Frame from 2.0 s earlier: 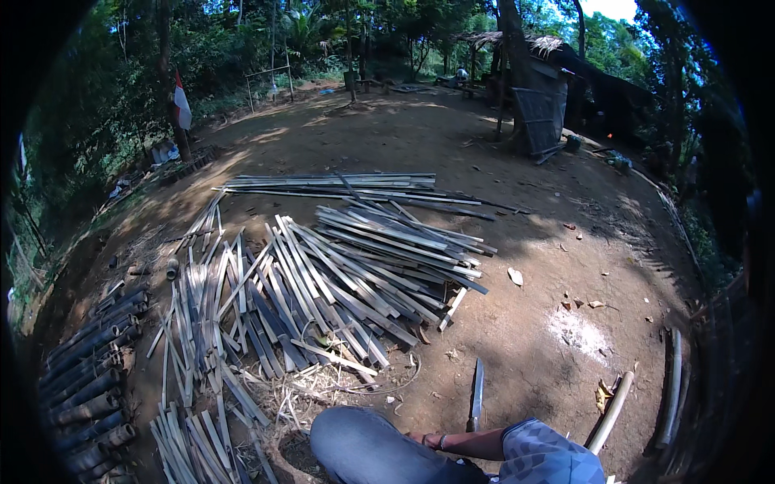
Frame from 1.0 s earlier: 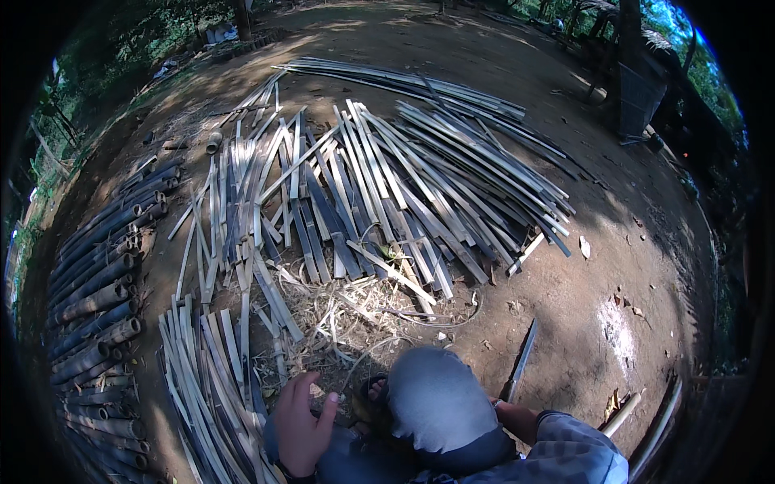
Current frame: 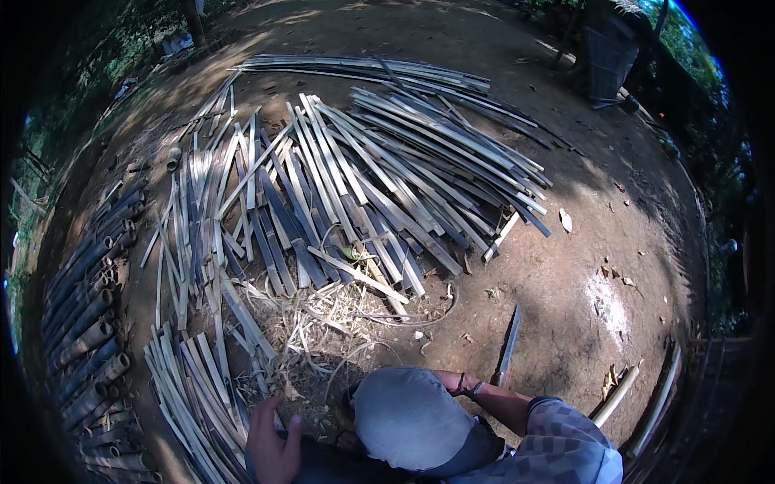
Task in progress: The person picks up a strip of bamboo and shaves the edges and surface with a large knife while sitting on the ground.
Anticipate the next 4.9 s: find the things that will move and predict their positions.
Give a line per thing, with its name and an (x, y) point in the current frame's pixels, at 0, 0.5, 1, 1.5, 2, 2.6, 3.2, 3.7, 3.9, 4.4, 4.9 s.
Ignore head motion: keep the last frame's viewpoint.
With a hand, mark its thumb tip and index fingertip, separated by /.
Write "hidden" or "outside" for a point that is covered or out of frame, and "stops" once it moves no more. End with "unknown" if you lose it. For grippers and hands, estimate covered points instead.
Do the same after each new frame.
wide bamboo strip with dark back: (292, 218) (292, 218) (292, 218) (292, 218) (292, 218) (275, 218) (273, 214) (299, 216) (307, 227) (292, 298) (278, 184)
left hand: (297, 421)/(283, 404) (299, 418)/(282, 402) (299, 417)/(282, 399) (299, 414)/(282, 397) (297, 419)/(278, 401) (295, 427)/(275, 405) (298, 428)/(279, 407) (300, 428)/(280, 409) (301, 428)/(281, 411) (285, 437)/(267, 422) (269, 435)/(257, 422)
right hand: (424, 392)/(423, 396) (422, 386)/(423, 391) (423, 382)/(426, 389) (419, 377)/(425, 384) (413, 376)/(423, 383) (318, 271)/(323, 269) (301, 268)/(319, 257) (358, 241)/(343, 258) (370, 261)/(361, 276) (375, 350)/(351, 373) (298, 249)/(299, 260)

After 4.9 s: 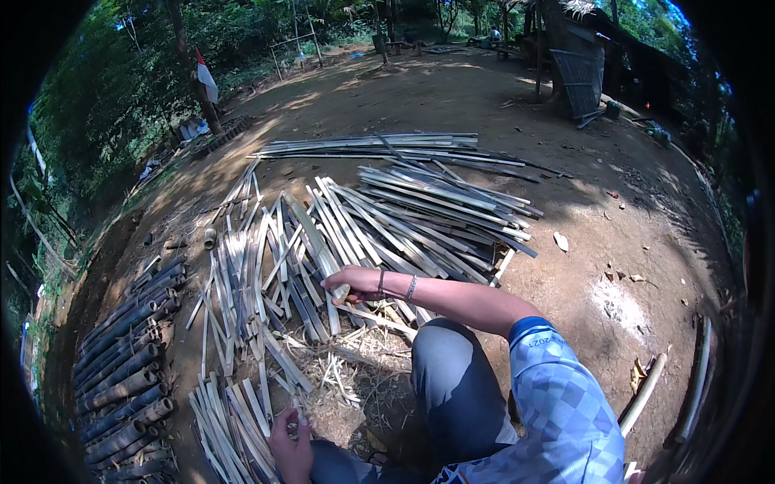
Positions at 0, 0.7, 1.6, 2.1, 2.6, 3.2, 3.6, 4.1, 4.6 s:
wide bamboo strip with dark back: (316, 243) (323, 280) stops
long pale bamboo strip: hidden hidden (451, 189) (402, 194) (344, 189) (280, 142) (264, 164) (235, 349) (227, 374)
left hand: (307, 420)/(299, 411) (287, 416)/(281, 407) (282, 409)/(278, 406) (301, 410)/(292, 402) (296, 423)/(288, 417) (304, 359)/(294, 349) (288, 363)/(285, 357) (204, 384)/(228, 357) (205, 396)/(226, 369)
right hand: (332, 282)/(334, 291) (407, 266)/(416, 255) (488, 214)/(492, 206) (427, 228)/(444, 234) (381, 261)/(388, 263) (340, 337)/(344, 321) (365, 354)/(364, 338) (397, 390)/(378, 382) (405, 378)/(387, 380)

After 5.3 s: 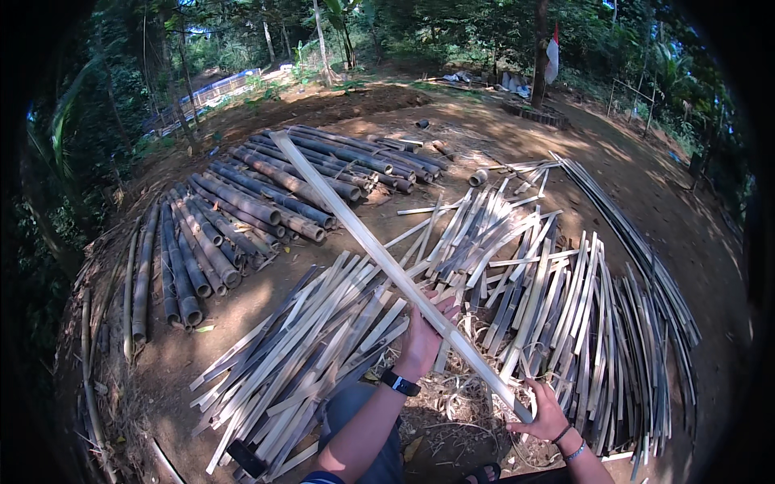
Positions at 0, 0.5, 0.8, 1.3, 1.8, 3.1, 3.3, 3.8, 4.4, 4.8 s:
long pale bamboo strip: (400, 277) (410, 248) (422, 260) (436, 270) (444, 299) (460, 352) (481, 348) (490, 334) (493, 342) (493, 355)
left hand: (413, 301)/(437, 294) (467, 343)/(489, 332) (463, 345)/(490, 334) (473, 345)/(496, 333) (354, 291)/(406, 276) (287, 295)/(331, 288) (297, 298)/(338, 307) (301, 281)/(339, 269) (326, 318)/(390, 306) (341, 348)/(404, 329)
right hand: (509, 430)/(530, 381) (510, 418)/(535, 373) (503, 426)/(518, 387) (504, 429)/(514, 402) (539, 409)/(548, 396) (571, 390)/(569, 376) (588, 378)/(600, 347) outside outside outside

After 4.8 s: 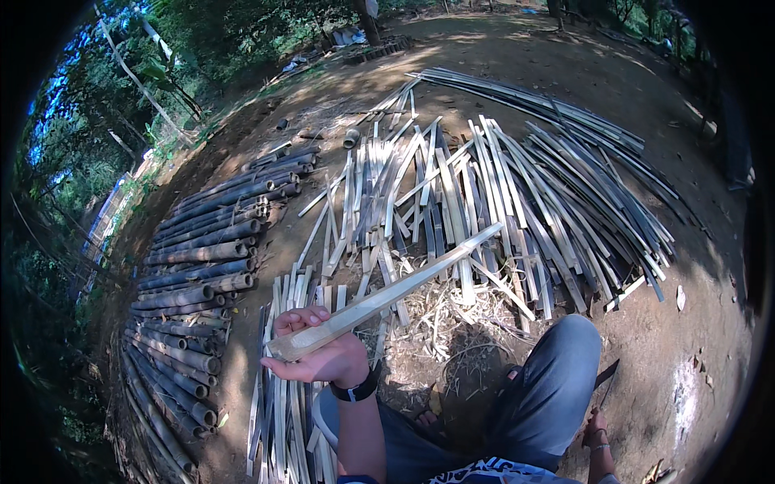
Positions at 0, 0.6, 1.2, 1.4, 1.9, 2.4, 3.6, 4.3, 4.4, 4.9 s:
large knife (machete): (604, 390) (482, 220) (420, 301) (439, 283) (480, 273) (465, 290) (377, 350) (330, 384) (325, 391) (289, 456)
long pale bamboo strip: (390, 294) (403, 291) (412, 289) (413, 287) (417, 287) (397, 313) (406, 334) (358, 369) (353, 373) (324, 421)
left hand: (258, 365)/(294, 321) (272, 376)/(303, 331) (267, 385)/(303, 351) (262, 384)/(300, 349) (265, 386)/(303, 347) (216, 426)/(252, 393) outside/(210, 465) outside outside unknown
right hand: (594, 408)/(590, 418) (525, 315)/(533, 326) (467, 352)/(474, 353) (469, 327)/(480, 334) (486, 303)/(491, 316) (475, 318)/(480, 331) (440, 392)/(443, 383) (395, 418)/(399, 410) (393, 421)/(398, 417) (375, 480)/(375, 462)

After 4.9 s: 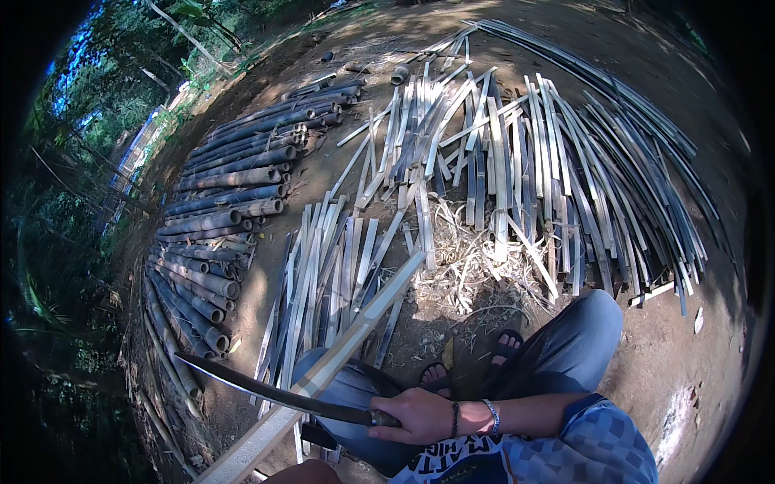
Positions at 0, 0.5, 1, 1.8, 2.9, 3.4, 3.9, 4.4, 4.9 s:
large knife (machete): (288, 399) (303, 387) (329, 363) (349, 343) (327, 360) (358, 336) (353, 335) (353, 343) (415, 301)
long pale bamboo strip: (331, 364) (291, 413) (283, 391) (299, 369) (306, 368) (306, 366) (315, 365) (311, 368) (267, 392)
right hand: (373, 435)/(376, 415) (362, 427)/(376, 420) (375, 405)/(384, 401) (380, 390)/(389, 395) (380, 398)/(389, 398) (385, 380)/(398, 388) (388, 375)/(395, 385) (389, 384)/(397, 392) (422, 336)/(426, 352)

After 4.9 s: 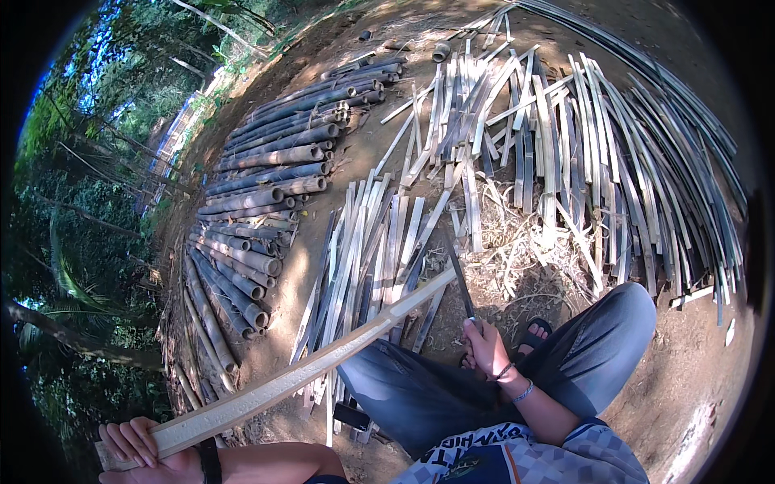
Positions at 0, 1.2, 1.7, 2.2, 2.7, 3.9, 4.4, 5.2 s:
large knife (machete): (461, 284) (522, 253) (522, 251) (519, 255) (523, 264) (379, 310) (369, 310) (423, 274)
long pale bamboo strip: (303, 373) (504, 260) (506, 257) (503, 260) (344, 335) (342, 342) (352, 334) (360, 331)
left hand: (102, 471)/(125, 460) (578, 335)/(544, 322) (580, 336)/(547, 322) (580, 337)/(544, 323) (200, 446)/(227, 433) (189, 479)/(215, 468) outside/(219, 476) outside/(219, 480)
right hand: (467, 321)/(469, 338) (541, 295)/(521, 306) (543, 297)/(522, 310) (541, 297)/(521, 312) (527, 293)/(508, 311) (420, 339)/(431, 346) (420, 336)/(433, 339) (444, 301)/(453, 314)

